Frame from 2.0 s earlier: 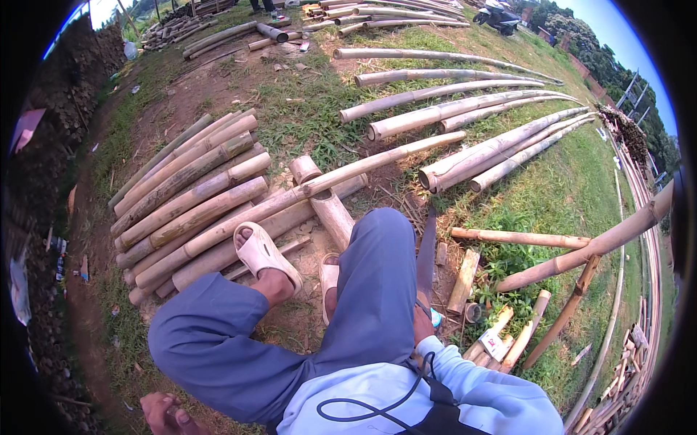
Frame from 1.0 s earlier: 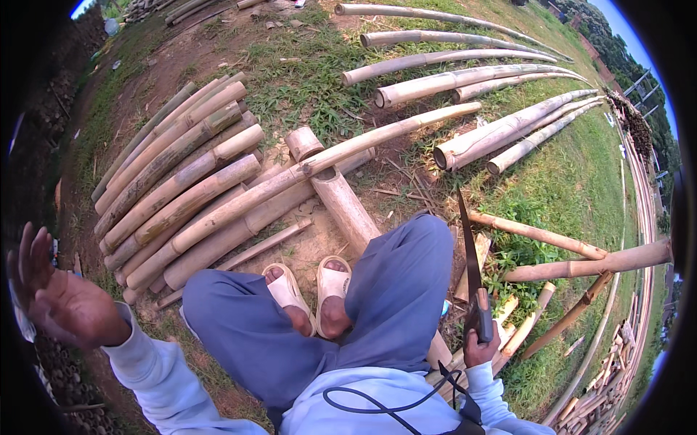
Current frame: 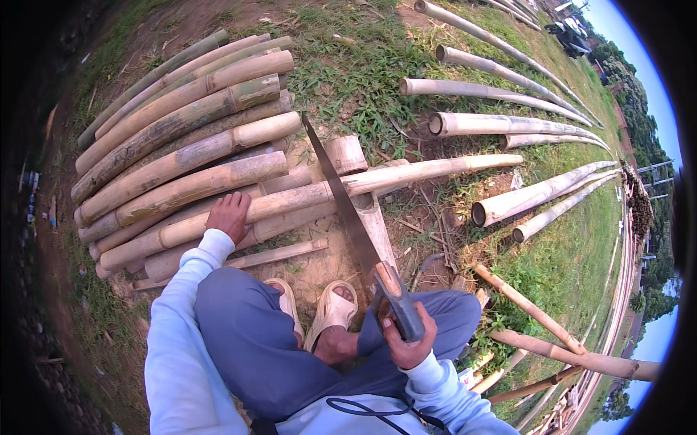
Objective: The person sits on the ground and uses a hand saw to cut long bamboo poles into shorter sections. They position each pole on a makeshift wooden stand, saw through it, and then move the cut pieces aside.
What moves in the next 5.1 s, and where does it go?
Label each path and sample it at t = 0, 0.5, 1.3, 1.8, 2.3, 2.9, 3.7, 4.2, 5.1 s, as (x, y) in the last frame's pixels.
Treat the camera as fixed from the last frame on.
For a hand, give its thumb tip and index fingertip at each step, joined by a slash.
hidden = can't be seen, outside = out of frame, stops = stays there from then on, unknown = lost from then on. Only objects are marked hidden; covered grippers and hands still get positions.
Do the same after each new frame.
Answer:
hand saw: (359, 234) (356, 238) (350, 228) (348, 213) (352, 224) (350, 222) (361, 234) (362, 236) (356, 256)
tan bamboo pole: (316, 194) (323, 191) (324, 189) (328, 188) (322, 186) (323, 189) (326, 190) (326, 190) (316, 191)
left hand: (249, 226)/(245, 202) (255, 223)/(253, 198) (254, 223)/(252, 199) (254, 217)/(253, 193) (250, 222)/(249, 195) (251, 223)/(256, 193) (288, 163)/(289, 143) (281, 151)/(282, 135) (277, 212)/(276, 192)
right hand: (386, 319)/(396, 317) (376, 324)/(391, 308) (366, 306)/(372, 297) (359, 287)/(363, 277) (368, 309)/(371, 297) (363, 291)/(367, 280) (375, 311)/(380, 299) (374, 315)/(379, 301) (374, 337)/(379, 323)

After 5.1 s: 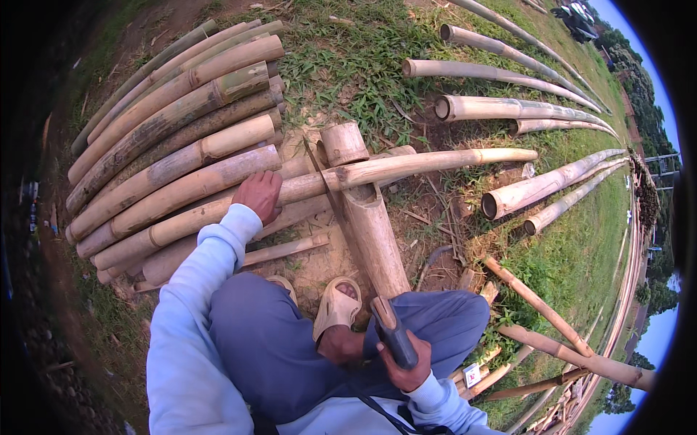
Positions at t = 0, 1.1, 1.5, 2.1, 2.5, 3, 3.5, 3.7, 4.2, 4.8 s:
hand saw: (357, 256) (336, 197) (365, 259) (345, 215) (340, 204) (348, 197) (344, 205) (353, 217) (402, 212) (533, 224)
tan bamboo pole: (316, 184) (327, 179) (325, 182) (328, 182) (330, 180) (335, 180) (336, 177) (338, 179) (441, 166) (441, 166)
short bamboo section with a dark knot: hidden hidden hidden hidden hidden hidden hidden hidden (263, 221) (183, 211)
left hand: (275, 208)/(273, 187) (280, 213)/(280, 186) (288, 209)/(281, 186) (289, 214)/(287, 191) (285, 198)/(286, 180) (297, 209)/(295, 182) (296, 219)/(293, 196) (300, 222)/(298, 201) (278, 232)/(285, 213) (250, 207)/(249, 159)
right hand: (376, 342)/(382, 328) (356, 271)/(359, 258) (388, 342)/(389, 325) (365, 295)/(368, 281) (357, 283)/(360, 272) (364, 283)/(368, 273) (362, 296)/(368, 283) (369, 305)/(373, 294) (406, 317)/(413, 308) (502, 312)/(500, 311)

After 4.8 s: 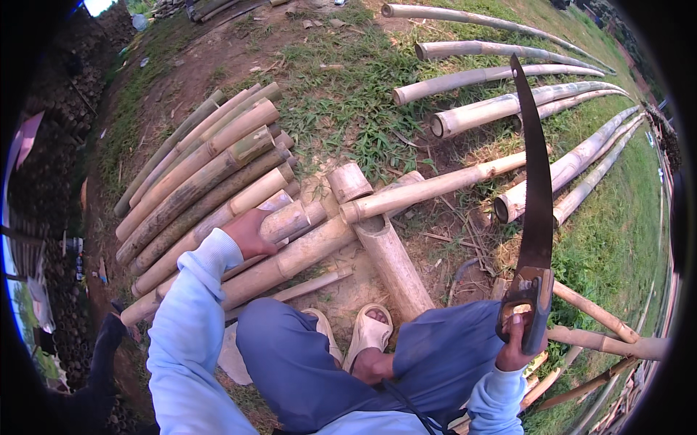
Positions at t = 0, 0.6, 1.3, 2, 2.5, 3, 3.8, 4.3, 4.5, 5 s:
hand saw: (537, 217) (556, 255) (546, 295) (503, 313) (499, 278) stops
tan bamboo pole: (441, 185) (441, 185) (477, 174) (427, 170) (340, 219) (333, 220) (332, 228) stops
short bamboo section with a dark knot: (223, 259) (207, 209) stops
thin bamboo measuring stick: (278, 297) (278, 297) (278, 297) (278, 297) (278, 297) (278, 297) (272, 298) (273, 296) (259, 309) (272, 294)
left hand: (274, 249)/(270, 209) (257, 188)/(253, 160) (380, 208)/(378, 179) (311, 203)/(308, 178) (206, 291)/(203, 274) (215, 301)/(209, 280) (276, 308)/(274, 300) (277, 307)/(275, 301) (277, 311)/(274, 302) (273, 303)/(266, 289)
right hand: (519, 315)/(519, 315) (532, 336)/(534, 335) (505, 341)/(519, 331) (459, 388)/(470, 376) (447, 386)/(453, 375) (463, 381)/(465, 368) (483, 280)/(480, 273) (336, 286)/(332, 270) (338, 292)/(343, 282) (400, 258)/(396, 241)

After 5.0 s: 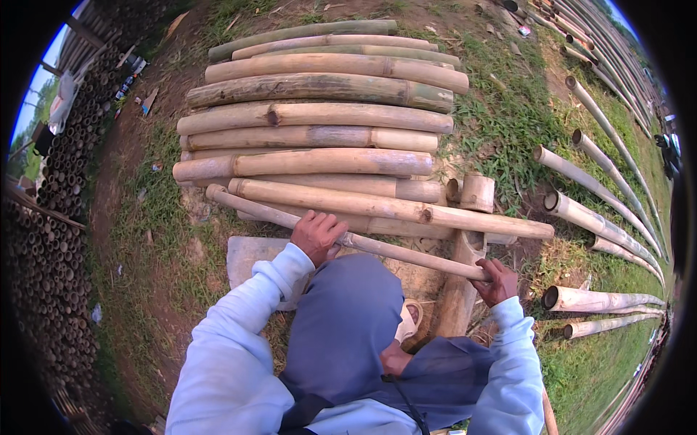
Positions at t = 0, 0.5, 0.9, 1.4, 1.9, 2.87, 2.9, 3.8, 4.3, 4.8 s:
tan bamboo pole: (397, 209) (397, 209) (397, 209) (397, 209) (408, 206) (446, 235) (446, 234) (440, 236) (463, 252) (472, 400)
thin bamboo measuring stick: (343, 237) (357, 230) (406, 222) (407, 215) (357, 244) (387, 252) stops
left hand: (333, 244)/(340, 229) (332, 237)/(342, 219) (318, 220)/(344, 196) (314, 212)/(342, 187) (278, 235)/(294, 223) (320, 226)/(327, 189) (319, 225)/(323, 190) (296, 200)/(302, 183) (369, 173)/(385, 140) (535, 375)/(548, 385)
right hand: (471, 280)/(479, 266) (473, 271)/(477, 256) (471, 241)/(491, 223) (483, 239)/(498, 235) (495, 220)/(488, 217) (529, 280)/(544, 243) (530, 280)/(544, 242) (523, 278)/(537, 252) (484, 378)/(496, 358) outside

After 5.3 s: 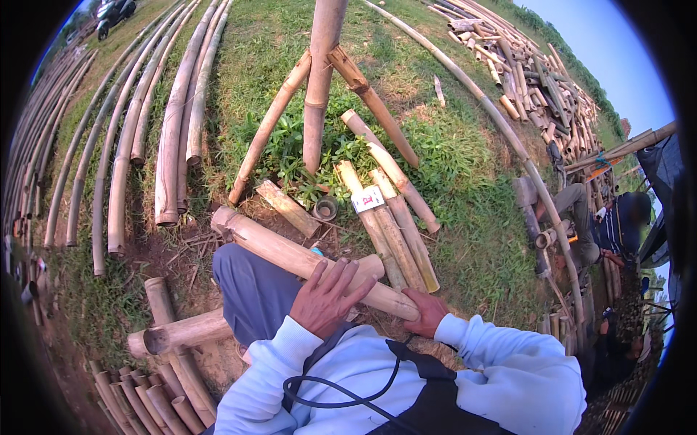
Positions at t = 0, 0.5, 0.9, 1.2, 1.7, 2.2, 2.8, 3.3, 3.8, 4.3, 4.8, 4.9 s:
tan bamboo pole: (316, 266) (398, 204) (391, 160) (387, 154) (379, 142) (357, 154) stops
long greenish bamboo pole: (203, 82) (203, 82) (203, 82) (203, 82) (203, 82) (203, 82) (203, 82) (191, 78) (199, 81) (200, 70) (177, 111) (165, 127)
left hand: (348, 304)/(369, 275) (246, 313)/(229, 276) (197, 359)/(176, 332) (200, 371)/(182, 348) (197, 389)/(173, 369) (194, 408)/(169, 393) (184, 408)/(167, 391) (180, 409)/(161, 392) (180, 407)/(165, 393) (185, 421)/(170, 410) (161, 326)/(151, 317) (169, 284)/(161, 283)
right hand: (402, 322)/(401, 290) (429, 271)/(439, 248) (415, 218)/(426, 200) (408, 208)/(410, 189) (391, 190)/(392, 182) (251, 191)/(247, 181) (166, 196)/(174, 167) (201, 159)/(221, 154) (204, 141)/(221, 147) (205, 147)/(217, 147) (192, 265)/(207, 262) (190, 306)/(204, 302)

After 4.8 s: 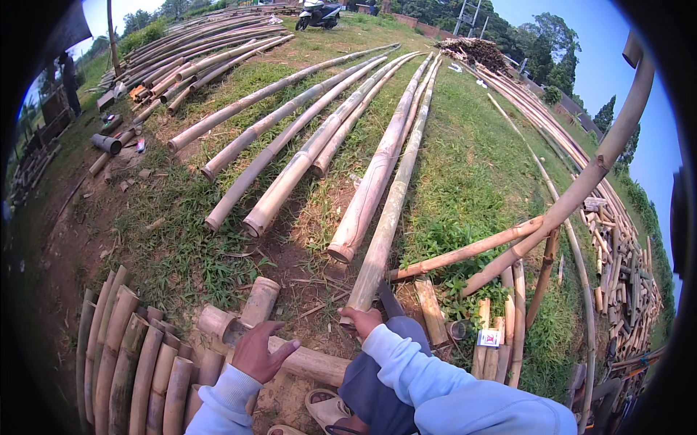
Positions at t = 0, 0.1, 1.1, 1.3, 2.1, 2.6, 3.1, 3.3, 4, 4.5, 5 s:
thin bamboo measuring stick: (251, 394) (251, 394) (251, 394) (251, 394) outside (245, 429) (210, 424) (215, 417) (212, 410) (218, 407) (222, 434)
long greenish bamboo pole: (403, 174) (397, 182) (301, 263) (284, 285) (280, 317) (259, 338) (253, 342) (253, 342) (256, 344) (266, 332) (267, 364)
left hand: (294, 346)/(277, 326) (332, 317)/(303, 303) outside outside outside outside (215, 434)/(187, 425) (224, 431)/(199, 419) (226, 419)/(198, 411) (254, 380)/(229, 366) (255, 410)/(240, 400)
right hand: (336, 308)/(343, 311) (314, 340)/(321, 342) (345, 342)/(341, 325) (324, 343)/(318, 330) (269, 405)/(257, 397) (281, 383)/(269, 380) (296, 343)/(275, 333) (292, 337)/(269, 330) (265, 336)/(244, 327) (279, 340)/(254, 325) (282, 367)/(257, 354)

